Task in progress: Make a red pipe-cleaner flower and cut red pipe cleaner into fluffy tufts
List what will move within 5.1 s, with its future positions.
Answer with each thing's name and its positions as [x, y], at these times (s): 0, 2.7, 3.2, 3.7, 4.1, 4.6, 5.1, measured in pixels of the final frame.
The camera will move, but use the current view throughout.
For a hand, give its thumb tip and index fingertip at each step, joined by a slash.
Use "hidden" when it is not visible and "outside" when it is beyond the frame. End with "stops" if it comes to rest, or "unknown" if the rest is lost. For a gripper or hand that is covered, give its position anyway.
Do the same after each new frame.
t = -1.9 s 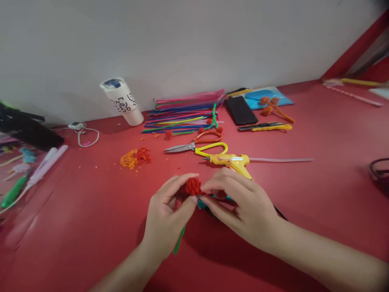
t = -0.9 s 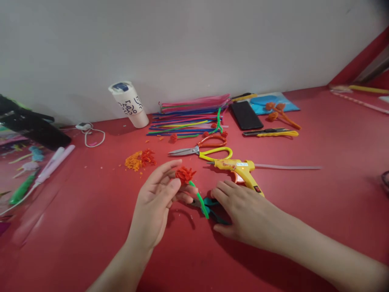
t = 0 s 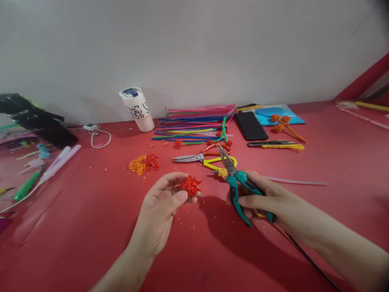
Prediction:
red pipe-cleaner flower with green stem: [191, 187] [190, 186] [226, 231] [199, 199] [185, 187] stops
teal-handled needle-nose pliers: [236, 178] hidden [236, 220] [242, 194] [242, 200] [237, 205] [238, 203]
left hand: [188, 190]/[187, 177] [187, 191]/[185, 178] [225, 242]/[229, 219] [199, 210]/[199, 189] [182, 193]/[182, 178] stops

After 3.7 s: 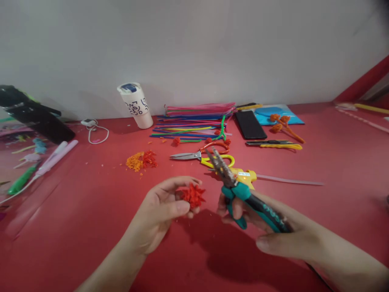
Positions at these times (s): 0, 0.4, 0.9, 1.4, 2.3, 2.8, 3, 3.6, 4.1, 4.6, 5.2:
red pipe-cleaner flower with green stem: [193, 195] [180, 183] [181, 183] [180, 184] [176, 177] [180, 181] [181, 181] [183, 182] [183, 182] [181, 182] [180, 182]
teal-handled needle-nose pliers: [237, 191] [237, 198] [232, 202] [233, 201] [230, 194] [233, 196] [232, 196] [232, 197] stops
left hand: [193, 206]/[194, 186] [177, 190]/[177, 175] [178, 191]/[179, 174] [178, 190]/[177, 175] [173, 181]/[173, 169] [178, 187]/[179, 171] [180, 186]/[180, 170] [182, 189]/[182, 174] [183, 187]/[182, 176] [177, 186]/[180, 174] [177, 185]/[178, 173]
right hand: [248, 236]/[233, 218] [243, 218]/[238, 216] [240, 221]/[234, 218] [242, 222]/[239, 222] [236, 211]/[234, 207] [240, 215]/[232, 212] [239, 214]/[232, 212] [239, 214]/[232, 208] [240, 212]/[231, 207] [236, 214]/[233, 216] [237, 217]/[231, 218]

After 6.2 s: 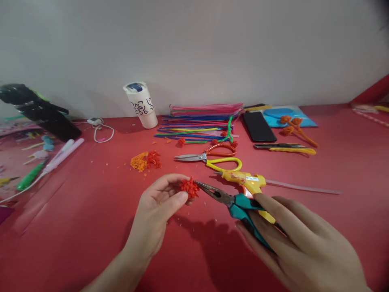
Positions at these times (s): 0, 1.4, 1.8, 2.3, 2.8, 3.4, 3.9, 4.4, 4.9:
right hand: [251, 223]/[243, 215] [246, 230]/[239, 224] [246, 228]/[237, 221] [245, 224]/[237, 217] [251, 220]/[242, 213] [244, 223]/[241, 227] [242, 225]/[243, 229] [242, 224]/[239, 227] [248, 226]/[240, 213]

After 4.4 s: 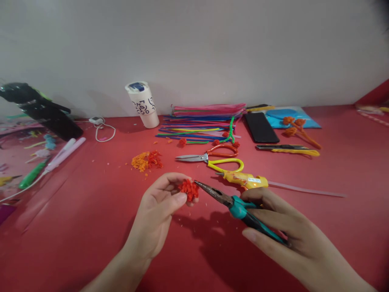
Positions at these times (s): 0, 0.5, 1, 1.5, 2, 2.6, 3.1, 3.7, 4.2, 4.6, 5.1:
red pipe-cleaner flower with green stem: [189, 191] [190, 189] [186, 185] [184, 183] [188, 189] [189, 189] [187, 189] [186, 184] [187, 188] stops
left hand: [186, 194]/[188, 182] [189, 190]/[189, 182] [184, 187]/[184, 177] [178, 184]/[179, 174] [183, 188]/[185, 179] [184, 187]/[187, 181] [182, 185]/[185, 181] [184, 187]/[183, 177] [181, 186]/[185, 180] [184, 188]/[187, 181] [186, 189]/[188, 181]
right hand: [245, 226]/[241, 229] [250, 228]/[242, 215] [247, 223]/[240, 214] [250, 225]/[240, 217] [248, 225]/[240, 223] [250, 225]/[242, 217] [252, 223]/[243, 214] [245, 219]/[239, 210] [250, 227]/[241, 224] [249, 230]/[240, 227] [248, 227]/[239, 221]

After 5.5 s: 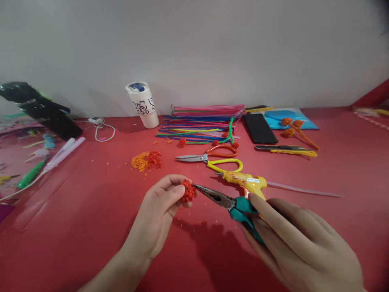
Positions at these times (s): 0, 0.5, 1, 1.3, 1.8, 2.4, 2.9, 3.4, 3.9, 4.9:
left hand: [185, 187]/[188, 183] [182, 183]/[185, 175] [183, 187]/[190, 176] [183, 187]/[190, 178] [185, 188]/[191, 179] [188, 189]/[186, 178] [193, 193]/[192, 178] [192, 192]/[192, 179] [193, 191]/[194, 180] [191, 191]/[188, 182]
right hand: [256, 224]/[243, 218] [247, 223]/[239, 219] [245, 226]/[240, 229] [246, 226]/[240, 231] [248, 226]/[240, 219] [250, 228]/[246, 226] [247, 229]/[241, 226] [246, 229]/[242, 228] [250, 229]/[240, 218] [248, 227]/[244, 229]

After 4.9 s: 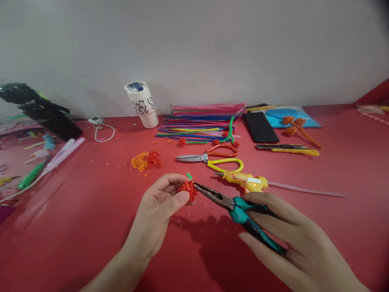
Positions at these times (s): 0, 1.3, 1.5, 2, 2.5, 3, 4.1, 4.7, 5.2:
red pipe-cleaner flower with green stem: [188, 191] [187, 191] [186, 191] [188, 191] [189, 191] [191, 191] [190, 183] [195, 190] [213, 209]
teal-handled needle-nose pliers: [239, 209] [240, 212] [241, 210] [240, 210] [240, 210] [240, 211] [242, 192] [236, 179] [220, 182]
left hand: [190, 192]/[187, 183] [183, 188]/[185, 184] [183, 188]/[185, 180] [187, 193]/[188, 181] [188, 192]/[189, 182] [192, 195]/[192, 185] [185, 190]/[183, 174] [190, 196]/[184, 184] [210, 211]/[204, 197]
right hand: [249, 229]/[245, 231] [251, 227]/[242, 217] [248, 226]/[242, 217] [247, 229]/[241, 226] [245, 231]/[244, 230] [254, 231]/[239, 219] [242, 205]/[240, 209] [238, 192]/[232, 199] [220, 202]/[218, 203]

